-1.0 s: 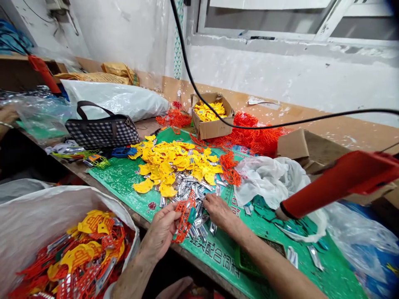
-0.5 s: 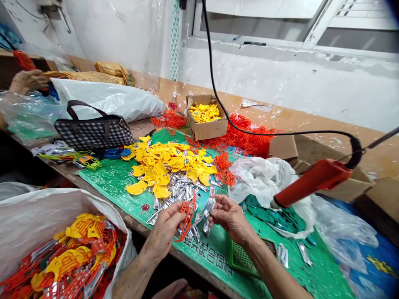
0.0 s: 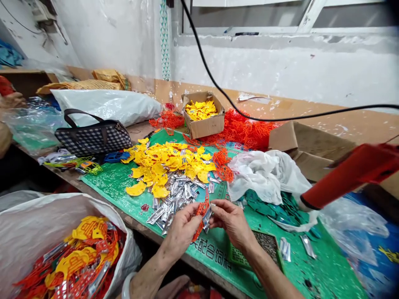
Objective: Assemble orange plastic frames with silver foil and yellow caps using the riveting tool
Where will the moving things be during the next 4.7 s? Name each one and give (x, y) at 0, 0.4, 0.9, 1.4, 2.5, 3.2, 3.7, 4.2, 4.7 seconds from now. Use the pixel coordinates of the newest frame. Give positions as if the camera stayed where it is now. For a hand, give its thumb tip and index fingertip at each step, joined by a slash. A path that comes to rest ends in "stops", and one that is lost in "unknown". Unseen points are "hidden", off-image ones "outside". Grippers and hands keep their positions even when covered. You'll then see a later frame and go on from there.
orange plastic lattice frame: (201, 216) (211, 220) (226, 213) (239, 225) (231, 225) (236, 227) (234, 227) (231, 239) (219, 249)
silver foil piece: (207, 218) (214, 225) hidden hidden hidden hidden (237, 242) (226, 239) (224, 238)
orange corded riveting tool: (346, 176) (346, 176) (346, 176) (346, 176) (346, 176) (346, 176) (346, 176) (346, 176) (330, 158)
left hand: (205, 217)/(212, 207) (214, 221)/(225, 213) (223, 234)/(236, 228) (231, 250)/(246, 243) (226, 244)/(234, 235) (218, 237)/(229, 242) (223, 240)/(233, 239) (231, 247)/(235, 251) (232, 244)/(234, 241)
right hand: (212, 207)/(210, 205) (219, 218)/(219, 217) (233, 236)/(233, 230) (242, 258)/(250, 252) (238, 248)/(230, 240) (243, 251)/(243, 240) (243, 250)/(240, 242) (245, 245)/(240, 239) (306, 175)/(310, 156)

